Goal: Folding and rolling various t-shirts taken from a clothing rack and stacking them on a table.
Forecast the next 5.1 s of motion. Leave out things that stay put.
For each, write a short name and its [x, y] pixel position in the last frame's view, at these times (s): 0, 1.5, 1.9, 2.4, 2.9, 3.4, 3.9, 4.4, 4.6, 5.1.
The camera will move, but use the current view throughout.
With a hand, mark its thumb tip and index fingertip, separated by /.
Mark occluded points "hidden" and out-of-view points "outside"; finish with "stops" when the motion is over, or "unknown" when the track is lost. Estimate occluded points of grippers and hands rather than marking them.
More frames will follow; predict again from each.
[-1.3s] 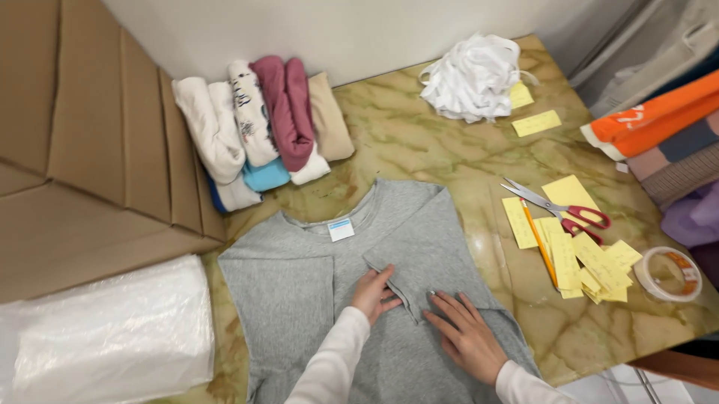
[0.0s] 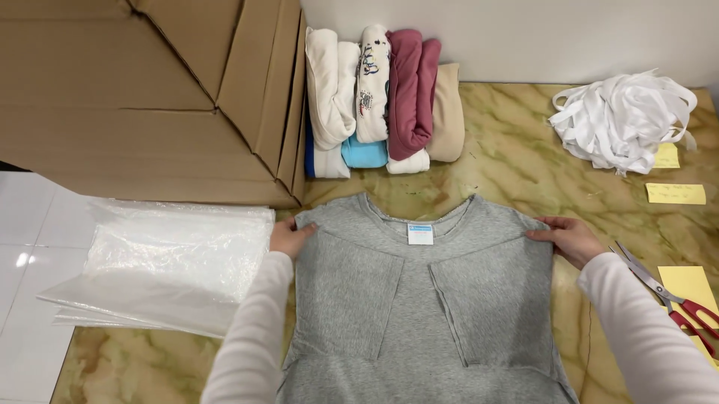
gray t-shirt: [425, 314] [428, 393] outside outside outside outside outside outside outside [437, 388]
left hand: [315, 225]/[309, 222] [312, 340]/[307, 303] [286, 374]/[299, 366] [308, 374]/[304, 341] [318, 396]/[302, 384] [299, 367]/[296, 344] [307, 400]/[299, 354] outside/[294, 386] [308, 400]/[298, 355] [307, 399]/[296, 374]
right hand: [527, 235]/[529, 222] [529, 343]/[529, 308] [562, 394]/[550, 387] [542, 384]/[541, 361] outside/[560, 396] [549, 357]/[548, 344] [549, 397]/[545, 358] outside/[556, 400] outside/[555, 372] [552, 389]/[547, 367]

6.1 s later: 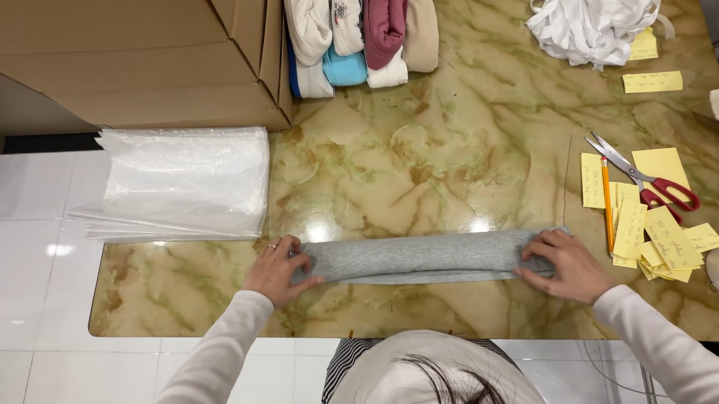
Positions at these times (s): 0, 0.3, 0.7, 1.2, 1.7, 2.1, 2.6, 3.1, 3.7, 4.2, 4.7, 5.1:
gray t-shirt: [425, 257] [428, 255] [417, 264] [512, 247] [507, 252] [463, 191] outside outside outside stops
left hand: [320, 280]/[301, 271] [329, 264]/[311, 243] [319, 278]/[306, 255] [552, 259]/[535, 263] [451, 286]/[463, 236] [415, 224]/[425, 198] [354, 54]/outside [353, 48]/outside [373, 153]/[370, 131] [436, 350]/[437, 308] outside outside
right hand: [518, 271]/[525, 259] [464, 247]/[471, 217] [420, 305]/[412, 277] [453, 278]/[451, 266] [537, 249]/[517, 255] [457, 178]/[465, 182] outside outside outside/[701, 80] outside outside unknown

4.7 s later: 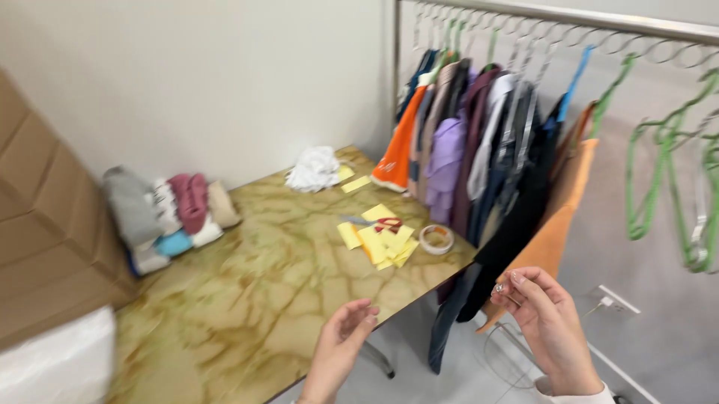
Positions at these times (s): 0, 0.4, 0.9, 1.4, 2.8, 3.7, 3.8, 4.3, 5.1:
light orange LOEWE t-shirt: [553, 230] [553, 230] [558, 231] [583, 241] [544, 247] [508, 317] [493, 322] [375, 373] outside
green plastic hanger: [601, 112] [601, 112] [607, 100] [621, 105] [617, 157] [605, 168] hidden hidden hidden
left hand: [372, 319]/[372, 304] [563, 206]/[559, 196] [591, 144]/[576, 139] [633, 166]/[607, 163] [573, 198]/[548, 204] [487, 251]/[473, 272] [464, 277]/[463, 287] outside outside
right hand: [517, 276]/[512, 283] [608, 146]/[614, 141] [599, 108]/[597, 105] [612, 122]/[608, 120] [630, 130]/[624, 140] [527, 267]/[521, 264] [500, 265]/[493, 266] [373, 345]/[359, 366] outside

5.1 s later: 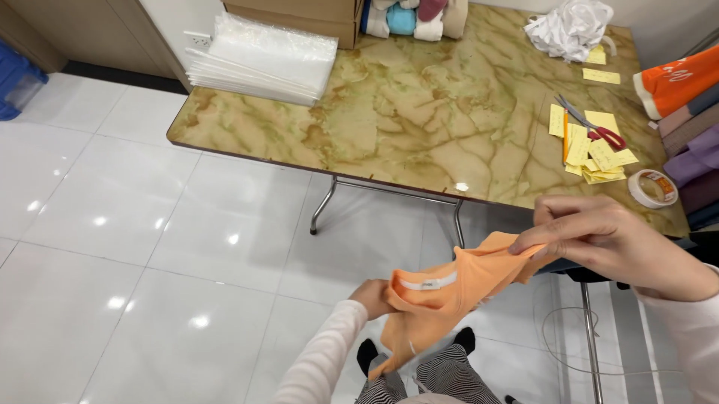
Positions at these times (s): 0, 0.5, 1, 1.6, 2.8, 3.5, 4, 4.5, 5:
light orange LOEWE t-shirt: [449, 294] [460, 266] [462, 226] [451, 101] [424, 131] [434, 128] [430, 126] [428, 133] [427, 143]
left hand: [403, 310]/[401, 297] [311, 247]/[320, 240] [267, 176]/[273, 157] [322, 10]/[325, 9] [323, 90]/[309, 97] [400, 88]/[384, 90] [360, 73]/[354, 74] [358, 74]/[358, 70] [367, 81]/[360, 79]
right hand: [543, 242]/[511, 250] [573, 266]/[590, 253] [653, 241]/[659, 213] [625, 50]/[626, 49] [547, 127]/[576, 120] [525, 89]/[524, 94] [509, 90]/[513, 86] [507, 87]/[509, 86] [509, 105]/[509, 96]

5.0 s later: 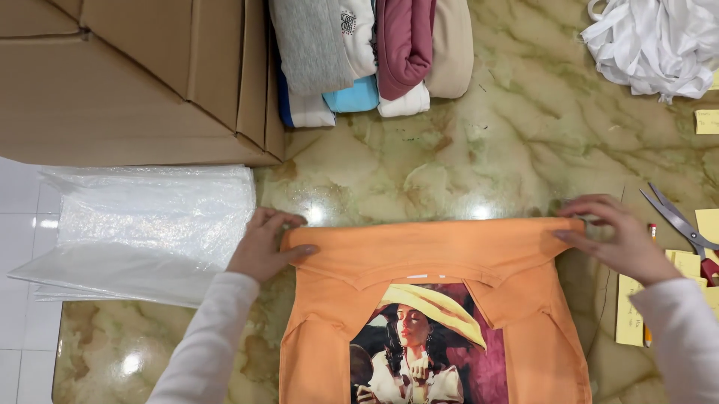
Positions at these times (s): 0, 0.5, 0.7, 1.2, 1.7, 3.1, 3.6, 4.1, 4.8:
light orange LOEWE t-shirt: [429, 314] [426, 325] [430, 326] [429, 345] [430, 353] [426, 367] [421, 375] [423, 371] [415, 362]
left hand: [313, 249]/[303, 226] [304, 279]/[305, 266] [315, 268]/[303, 251] [314, 321]/[304, 302] [309, 319]/[311, 296] [314, 367]/[301, 335] [305, 387]/[288, 379] [300, 347]/[293, 338] [309, 358]/[294, 338]
right hand: [561, 236]/[560, 216] [540, 282]/[536, 265] [536, 264]/[542, 251] [552, 309]/[537, 300] [542, 317]/[544, 307] [529, 366]/[536, 334] [528, 395]/[542, 384] [534, 351]/[537, 330] [532, 346]/[529, 329]

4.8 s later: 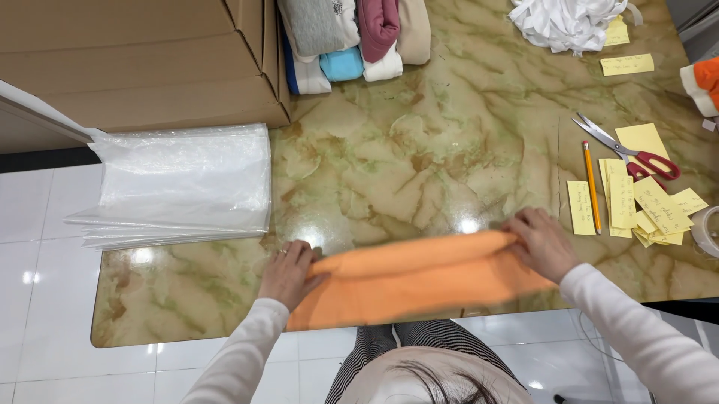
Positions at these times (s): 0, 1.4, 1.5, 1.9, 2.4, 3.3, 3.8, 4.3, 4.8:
light orange LOEWE t-shirt: [418, 278] [404, 270] [413, 265] [482, 232] [488, 223] outside outside stops
left hand: [326, 274]/[312, 257] [318, 300]/[290, 304] [352, 280]/[354, 282] [495, 243]/[501, 230] [488, 280]/[492, 227] [352, 21]/[335, 4] [318, 23]/[316, 6] [337, 56]/[328, 10] [465, 145]/[479, 116]
right hand: [511, 242]/[506, 227] [410, 282]/[409, 259] [416, 274]/[409, 258] [446, 273]/[441, 264] [514, 206]/[545, 193] outside outside [438, 6]/[428, 4] outside

